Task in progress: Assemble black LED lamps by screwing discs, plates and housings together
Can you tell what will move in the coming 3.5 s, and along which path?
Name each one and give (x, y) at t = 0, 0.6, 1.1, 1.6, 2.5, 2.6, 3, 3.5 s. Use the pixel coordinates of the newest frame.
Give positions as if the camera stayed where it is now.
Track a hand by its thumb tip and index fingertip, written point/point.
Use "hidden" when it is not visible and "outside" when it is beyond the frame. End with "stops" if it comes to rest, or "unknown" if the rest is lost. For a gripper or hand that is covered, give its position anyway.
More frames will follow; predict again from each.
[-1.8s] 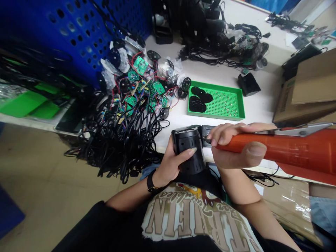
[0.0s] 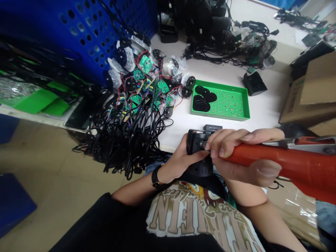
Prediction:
orange electric screwdriver: (286, 165) (282, 154) (278, 161) (281, 145) (233, 86) (219, 85) (246, 105) (252, 147)
black lamp housing with bracket and cord: (200, 153) (198, 152) (198, 152) (199, 151) (203, 144) (204, 143) (200, 138) (199, 137)
left hand: (209, 151)/(200, 139) (206, 149)/(199, 136) (207, 149)/(199, 137) (207, 147)/(198, 134) (212, 159)/(197, 122) (212, 158)/(197, 123) (210, 158)/(188, 114) (211, 161)/(187, 114)
right hand: (266, 174)/(254, 147) (268, 160)/(253, 134) (251, 166)/(241, 146) (249, 145)/(239, 124) (190, 114)/(194, 113) (183, 116)/(190, 115) (259, 96)/(243, 88) (259, 165)/(243, 134)

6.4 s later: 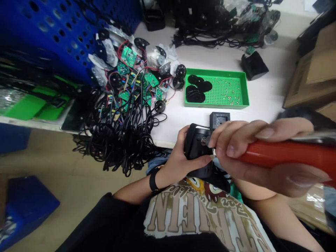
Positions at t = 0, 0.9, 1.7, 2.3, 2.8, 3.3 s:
orange electric screwdriver: hidden (296, 136) (312, 143) (320, 120) outside (309, 47)
black lamp housing with bracket and cord: (200, 150) (187, 148) (189, 146) (191, 145) (184, 150) (187, 144)
left hand: (211, 157)/(195, 128) (191, 151)/(184, 129) (198, 150)/(183, 128) (199, 147)/(186, 127) (184, 153)/(183, 125) (189, 146)/(184, 123)

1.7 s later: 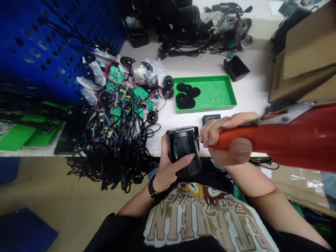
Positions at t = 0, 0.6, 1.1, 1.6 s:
orange electric screwdriver: (281, 138) (285, 116) (303, 94) (270, 54)
left hand: (194, 155)/(177, 135) (194, 153)/(180, 134) (181, 160)/(177, 133) (184, 152)/(178, 130)
right hand: (238, 147)/(226, 131) (236, 137)/(224, 115) (247, 105)/(247, 84) (234, 111)/(254, 81)

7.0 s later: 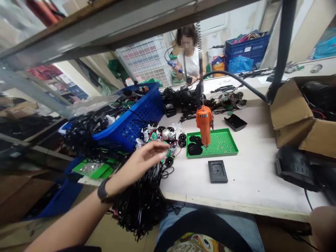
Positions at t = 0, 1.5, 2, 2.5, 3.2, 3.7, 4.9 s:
black lamp housing with bracket and cord: hidden hidden hidden (159, 78) (148, 145) (170, 166) (191, 188)

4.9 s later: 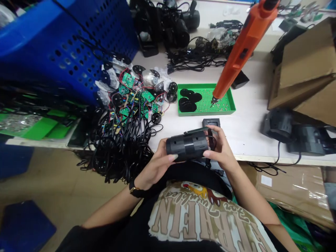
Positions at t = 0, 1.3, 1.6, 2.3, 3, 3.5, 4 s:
orange electric screwdriver: (243, 50) (243, 50) (240, 55) (241, 79) (232, 150) (238, 150) (242, 149)
black lamp housing with bracket and cord: (187, 146) (193, 149) (190, 151) (188, 150) (180, 146) stops
left hand: (174, 154)/(176, 141) (194, 155)/(189, 129) (190, 155)/(187, 131) (186, 150)/(188, 135) (178, 147)/(178, 133) (183, 147)/(175, 131) (182, 147)/(175, 129)
right hand: (201, 153)/(205, 127) (204, 161)/(205, 152) (229, 73)/(233, 52) (245, 85)/(225, 75) (225, 158)/(225, 130) unknown

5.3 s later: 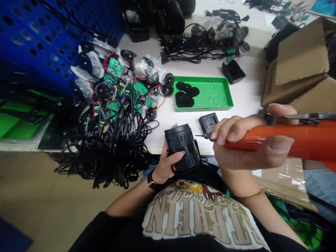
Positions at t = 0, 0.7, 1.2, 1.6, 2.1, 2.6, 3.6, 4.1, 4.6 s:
orange electric screwdriver: (286, 140) (283, 137) (283, 142) (289, 129) (289, 133) (263, 151) (267, 148) (258, 157) (250, 166)
black lamp housing with bracket and cord: (182, 148) (185, 149) (186, 149) (186, 149) (189, 149) (193, 150) (193, 151) (188, 142) (188, 140)
left hand: (183, 152)/(177, 128) (190, 153)/(175, 125) (193, 152)/(178, 126) (188, 151)/(179, 127) (195, 154)/(182, 127) (202, 153)/(191, 131) (200, 149)/(192, 135) (195, 140)/(184, 127) (194, 138)/(184, 126)
right hand: (274, 139)/(247, 140) (248, 134)/(232, 135) (228, 137)/(213, 138) (262, 126)/(259, 116) (284, 131)/(279, 105) (230, 152)/(232, 141) (231, 157)/(226, 137) unknown

